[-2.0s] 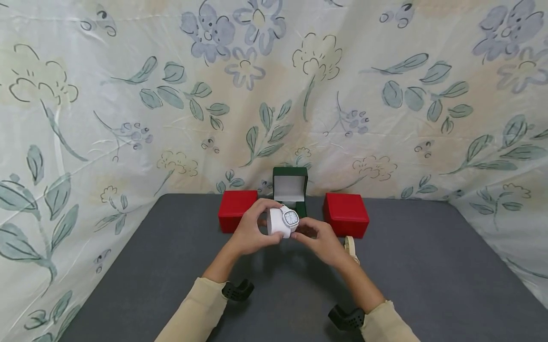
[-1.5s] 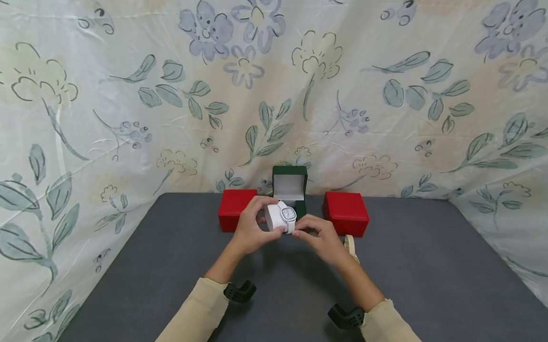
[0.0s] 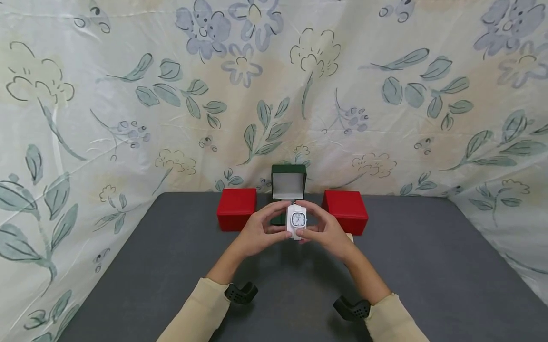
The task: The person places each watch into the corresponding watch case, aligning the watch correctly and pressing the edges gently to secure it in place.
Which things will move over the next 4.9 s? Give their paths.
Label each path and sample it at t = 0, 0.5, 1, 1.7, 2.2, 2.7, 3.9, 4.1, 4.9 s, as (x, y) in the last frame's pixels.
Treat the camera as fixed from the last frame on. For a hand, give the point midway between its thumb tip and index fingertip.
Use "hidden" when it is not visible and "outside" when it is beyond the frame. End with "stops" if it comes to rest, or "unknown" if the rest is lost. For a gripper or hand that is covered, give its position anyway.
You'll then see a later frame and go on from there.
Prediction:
white wristwatch: (298, 219) (293, 211) (290, 205) (289, 207) (288, 208) (289, 208) (290, 208) (290, 208) hidden
white watch cushion: (294, 220) (290, 211) (288, 208) (288, 210) (286, 212) (286, 213) (286, 214) (286, 214) hidden
left hand: (293, 220) (290, 211) (289, 207) (289, 208) (288, 210) (283, 193) (276, 177) (277, 178) (278, 193)
right hand: (299, 218) (300, 211) (297, 207) (296, 208) (294, 208) (295, 209) (296, 209) (303, 201) (305, 202)

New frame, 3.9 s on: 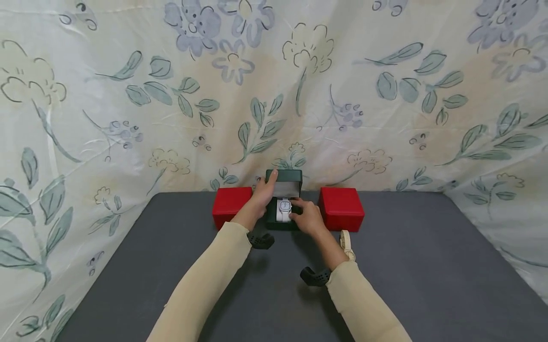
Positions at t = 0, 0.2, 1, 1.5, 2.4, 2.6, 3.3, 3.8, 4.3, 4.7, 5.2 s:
left hand: (272, 175) (272, 176) (273, 191) (274, 196) (323, 194) (334, 202) (335, 206) (334, 195) (333, 189) (343, 208) (343, 213)
right hand: (292, 207) (299, 199) (300, 200) (303, 203) (357, 192) (363, 199) (354, 211) stops

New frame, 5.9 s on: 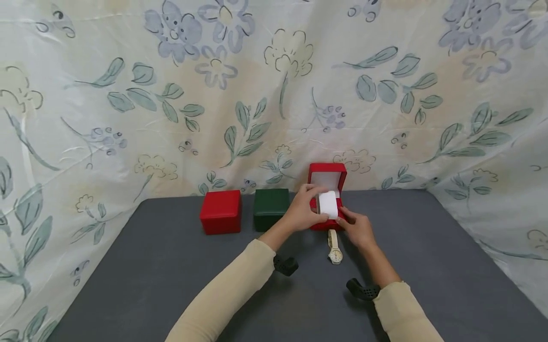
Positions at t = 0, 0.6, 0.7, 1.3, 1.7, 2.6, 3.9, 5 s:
white watch cushion: (327, 205) (294, 232) (292, 234) (285, 232) (287, 232) (289, 234) (289, 263) (272, 220)
gold wristwatch with cream strap: (335, 254) (335, 254) (335, 254) (335, 254) (335, 252) (336, 250) (310, 254) (284, 212)
left hand: (331, 203) (296, 229) (294, 231) (286, 230) (288, 230) (291, 231) (291, 257) (270, 218)
right hand: (342, 212) (343, 213) (345, 212) (335, 237) (332, 248) (337, 256) (307, 260) (287, 230)

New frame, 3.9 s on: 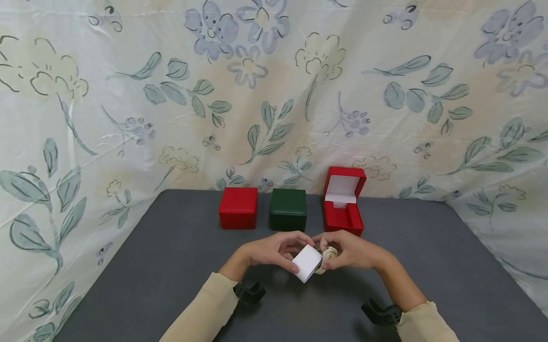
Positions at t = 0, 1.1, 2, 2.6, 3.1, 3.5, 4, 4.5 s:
white watch cushion: (306, 263) (291, 219) (289, 213) (283, 204) (286, 211) (285, 212) (296, 217) (300, 220)
gold wristwatch with cream strap: (327, 256) (303, 212) (303, 210) (295, 205) (300, 207) (297, 209) (308, 217) (308, 222)
left hand: (308, 257) (289, 217) (289, 211) (283, 202) (286, 208) (287, 210) (296, 214) (299, 216)
right hand: (325, 262) (306, 230) (307, 227) (303, 227) (306, 221) (303, 225) (311, 217) (310, 219)

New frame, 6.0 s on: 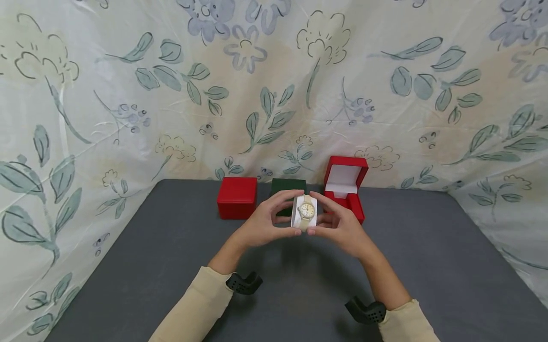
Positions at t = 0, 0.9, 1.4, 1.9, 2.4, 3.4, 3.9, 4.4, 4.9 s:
white watch cushion: (304, 213) (302, 214) (311, 208) (349, 203) (345, 205) stops
gold wristwatch with cream strap: (307, 211) (302, 215) (314, 205) (352, 201) (347, 203) stops
left hand: (303, 212) (305, 211) (299, 201) (301, 207) (312, 205) (336, 158) (342, 161) (343, 170) (344, 177)
right hand: (312, 212) (309, 214) (319, 207) (353, 199) (349, 203) (348, 202) (352, 203) (349, 205) (357, 204)

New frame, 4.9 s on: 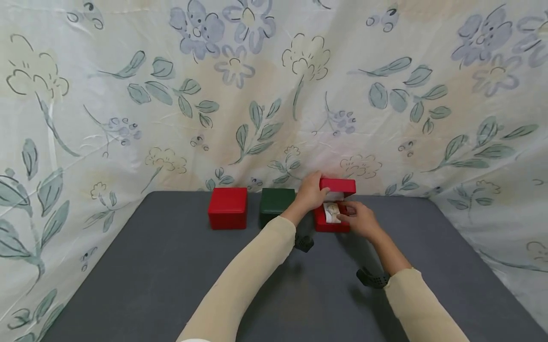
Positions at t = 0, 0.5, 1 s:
left hand: (330, 184) (327, 209) (327, 211)
right hand: (343, 209) (352, 199) (352, 204)

